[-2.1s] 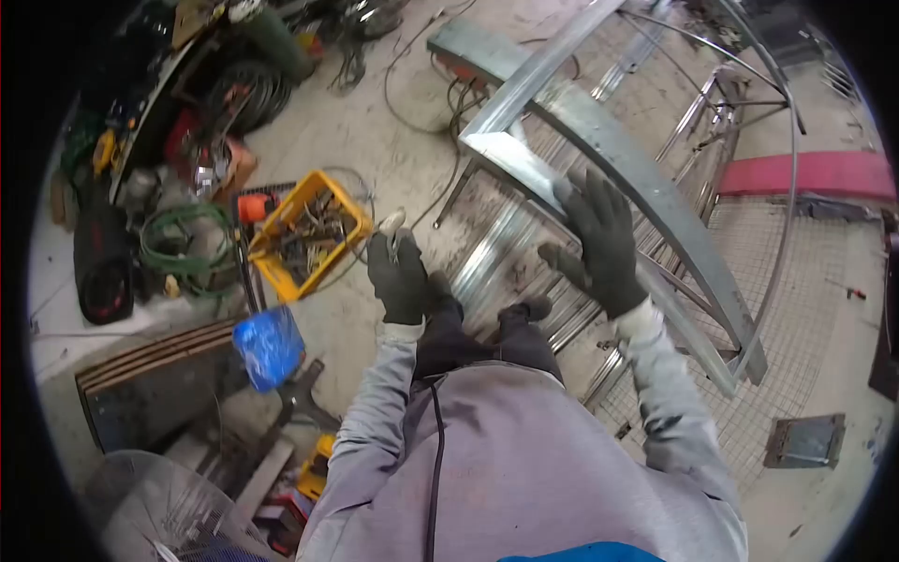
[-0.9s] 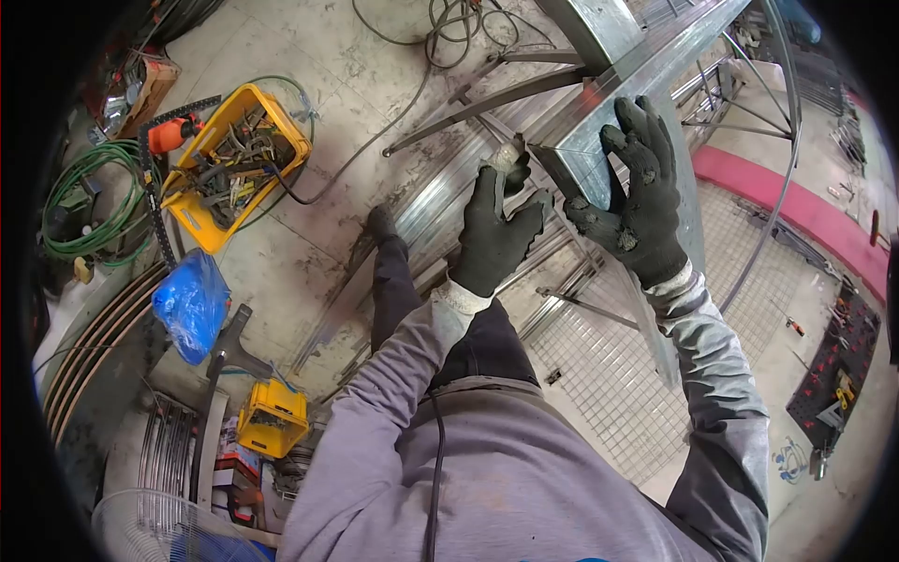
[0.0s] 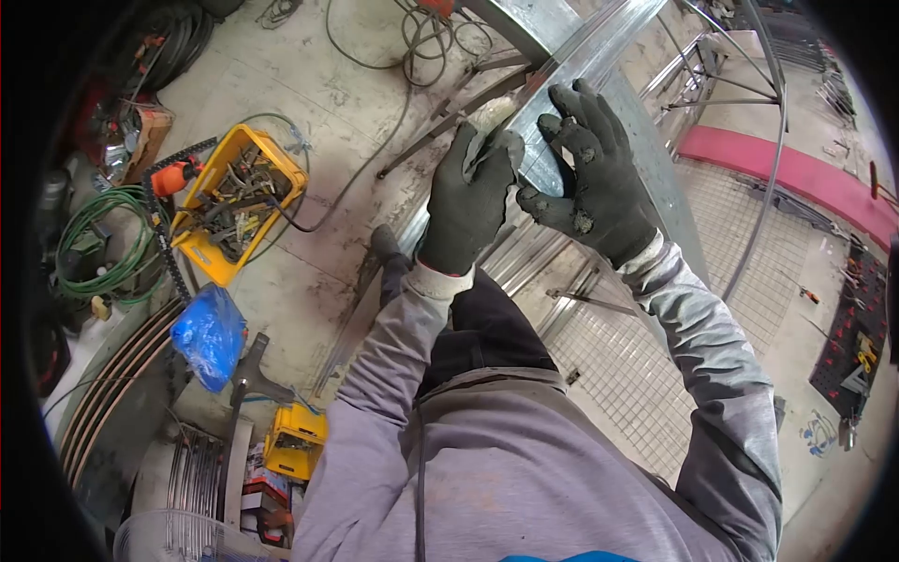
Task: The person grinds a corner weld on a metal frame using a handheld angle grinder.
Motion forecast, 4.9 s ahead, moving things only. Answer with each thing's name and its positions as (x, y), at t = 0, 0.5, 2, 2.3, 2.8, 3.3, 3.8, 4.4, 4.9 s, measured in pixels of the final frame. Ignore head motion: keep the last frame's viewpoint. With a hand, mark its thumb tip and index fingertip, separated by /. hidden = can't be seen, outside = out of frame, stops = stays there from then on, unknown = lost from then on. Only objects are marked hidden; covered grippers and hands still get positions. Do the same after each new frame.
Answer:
curved galvanized rectangular steel tube: (611, 232) (647, 252) (647, 239) (647, 252) (637, 254) (634, 250) (637, 253) stops
left hand: (506, 143)/(514, 130) (523, 121)/(530, 94) (531, 128)/(533, 125) (526, 135)/(534, 123) (531, 119)/(538, 121) (507, 126)/(536, 124) (521, 127)/(526, 123) (535, 122)/(533, 125) (535, 134)/(534, 131)
right hand: (525, 192)/(551, 120) (541, 191)/(566, 127) (536, 181)/(566, 102) (546, 190)/(617, 133) (548, 202)/(585, 167) (544, 198)/(583, 163) stops

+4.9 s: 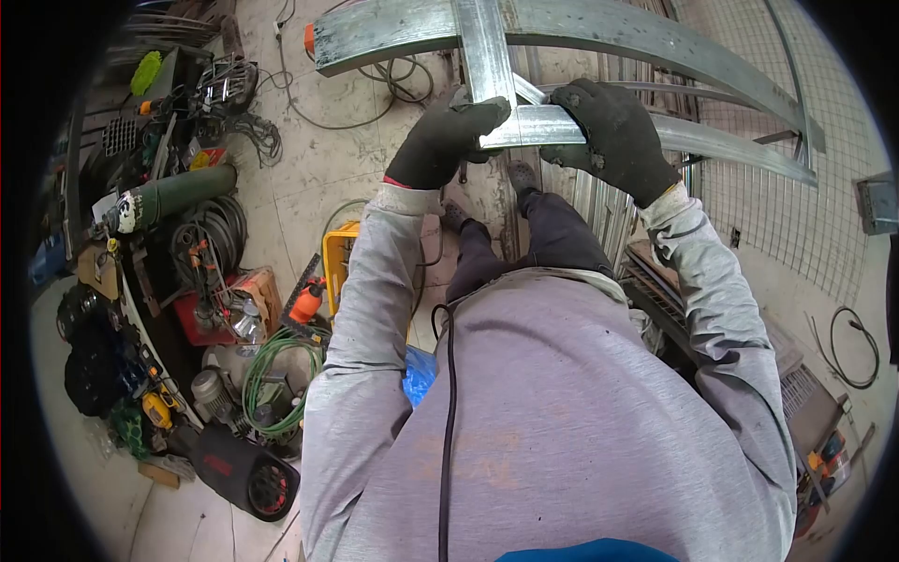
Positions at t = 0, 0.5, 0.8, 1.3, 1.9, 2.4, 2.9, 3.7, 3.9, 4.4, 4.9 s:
curved galvanized rectangular steel tube: (660, 133) (660, 135) (655, 140) (655, 141) (671, 143) (651, 145) (620, 150) (627, 160) (625, 163) (641, 145) (645, 135)
left hand: (502, 113)/(505, 103) (498, 117)/(507, 101) (494, 123)/(514, 106) (493, 115)/(509, 100) (506, 108)/(511, 106) (430, 104)/(463, 100) (474, 179)/(496, 181) (483, 193)/(497, 199) (484, 209)/(487, 218) (432, 158)/(443, 143) (489, 80)/(464, 84)
right hand: (547, 152)/(557, 100) (546, 153)/(553, 102) (543, 156)/(551, 103) (541, 157)/(551, 102) (526, 163)/(515, 87) (522, 157)/(508, 103) (518, 160)/(505, 103) (513, 156)/(499, 96) (514, 162)/(497, 96) (584, 159)/(586, 103) (580, 156)/(593, 109)

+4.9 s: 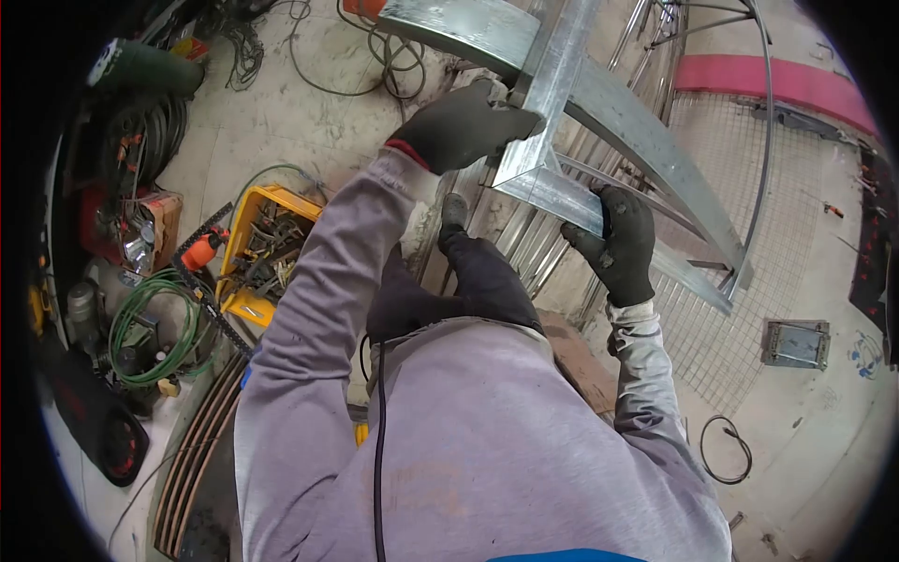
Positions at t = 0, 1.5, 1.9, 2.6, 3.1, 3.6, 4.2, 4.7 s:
curved galvanized rectangular steel tube: (632, 236) (630, 215) (634, 217) (630, 241) (627, 251) stops
left hand: (531, 124)/(495, 112) (519, 137)/(488, 110) (534, 122)/(502, 111) (541, 132)/(510, 149) (545, 132)/(522, 117) (549, 133)/(521, 123) (547, 134)/(522, 126) (544, 145)/(527, 122)
right hand: (567, 228)/(599, 194) (582, 215)/(596, 190) (582, 217)/(605, 187) (568, 226)/(594, 195) (563, 233)/(590, 198) stops

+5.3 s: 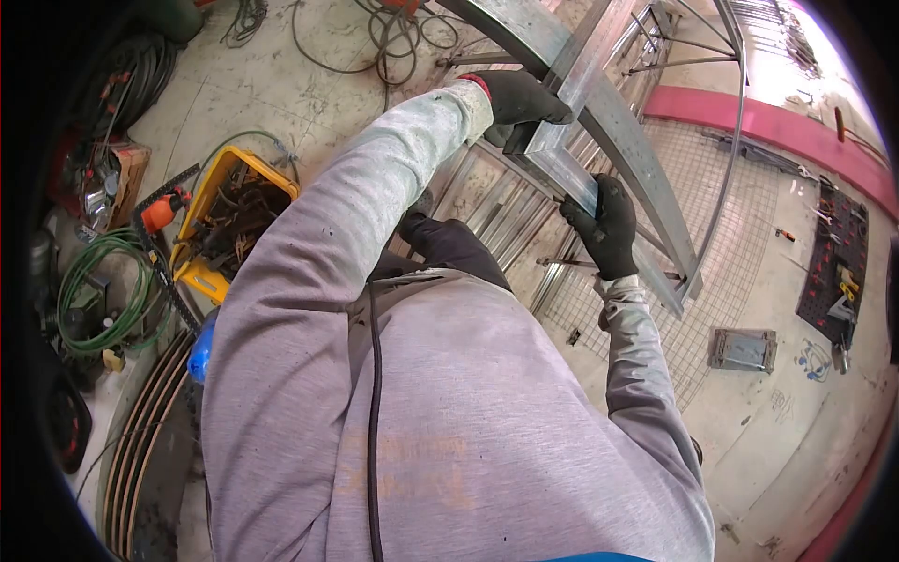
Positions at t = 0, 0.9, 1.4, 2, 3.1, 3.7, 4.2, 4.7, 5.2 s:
curved galvanized rectangular steel tube: (618, 228) (624, 227) (621, 228) (624, 230) (616, 232) (616, 229) (619, 225) (613, 228) (631, 241)
left hand: (570, 118)/(559, 115) (567, 132)/(554, 113) (573, 130)/(549, 118) (571, 120)/(545, 134) (574, 119)/(549, 125) (574, 127)/(546, 130) (576, 122)/(545, 133) (573, 115)/(554, 126) (575, 112)/(556, 125)

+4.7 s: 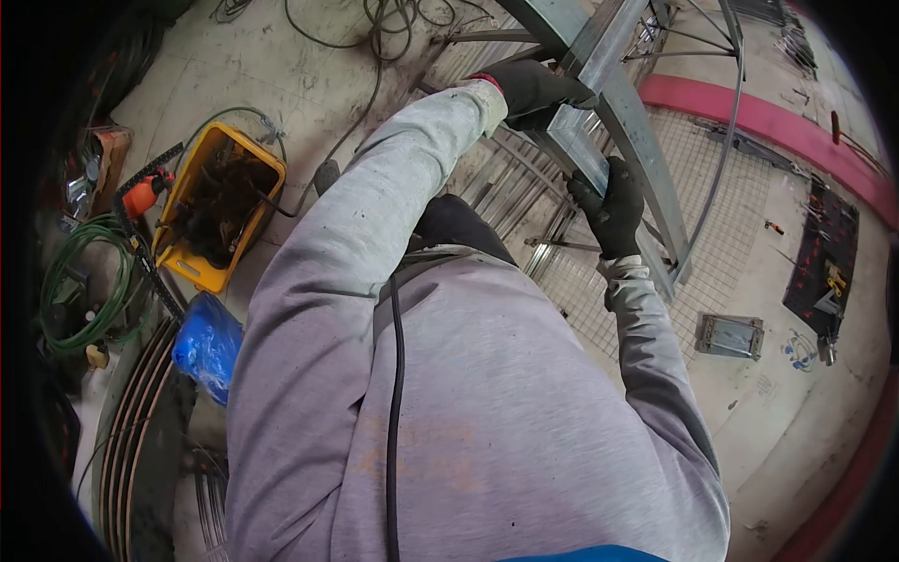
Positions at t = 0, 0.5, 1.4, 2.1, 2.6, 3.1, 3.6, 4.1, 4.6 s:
curved galvanized rectangular steel tube: (624, 211) (642, 224) (652, 246) (701, 255) (666, 137) (648, 79) (647, 86) (648, 89) (688, 61)
left hand: (592, 96)/(568, 106) (596, 93)/(572, 105) (584, 183)/(616, 150) (664, 155)/(691, 124) (452, 133)/(422, 99) (342, 317)/(336, 322) (314, 321)/(314, 316) (262, 312)/(266, 313) (193, 262)/(193, 254)
right hand: (570, 186)/(602, 165) (582, 195)/(617, 162) (638, 267)/(650, 248) (682, 276)/(695, 257) (656, 191)/(668, 169) (640, 138)/(645, 123) (644, 129)/(661, 115) (640, 129)/(654, 115) (682, 115)/(697, 101)

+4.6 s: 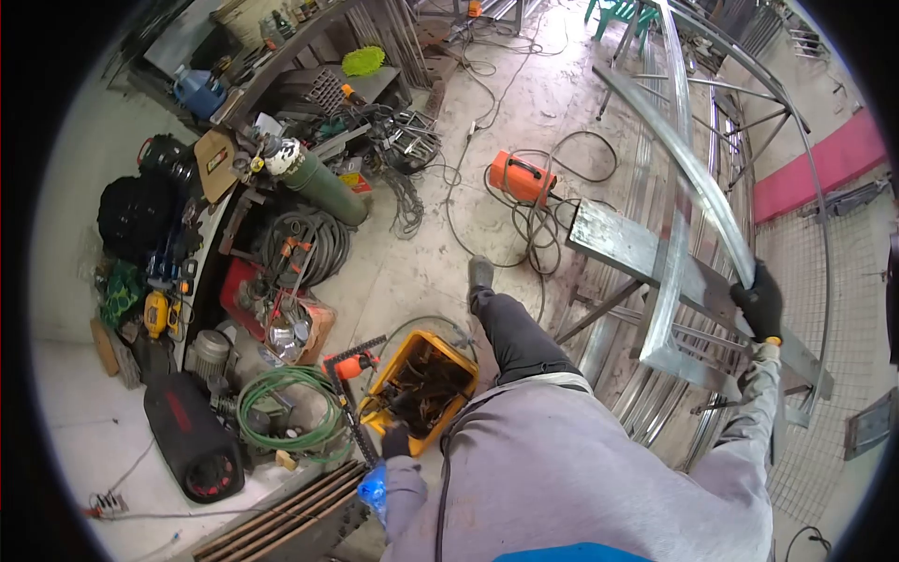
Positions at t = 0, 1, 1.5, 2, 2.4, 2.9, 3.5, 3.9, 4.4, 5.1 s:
curved galvanized rectangular steel tube: (730, 232) (642, 59) outside outside outside outside outside outside stops
left hand: (404, 432)/(405, 426) (459, 92)/(465, 87) (478, 1)/(480, 0) outside outside outside outside outside outside outside
right hand: (738, 288)/(749, 262) (651, 41)/(648, 27) outside outside outside outside outside outside outside outside

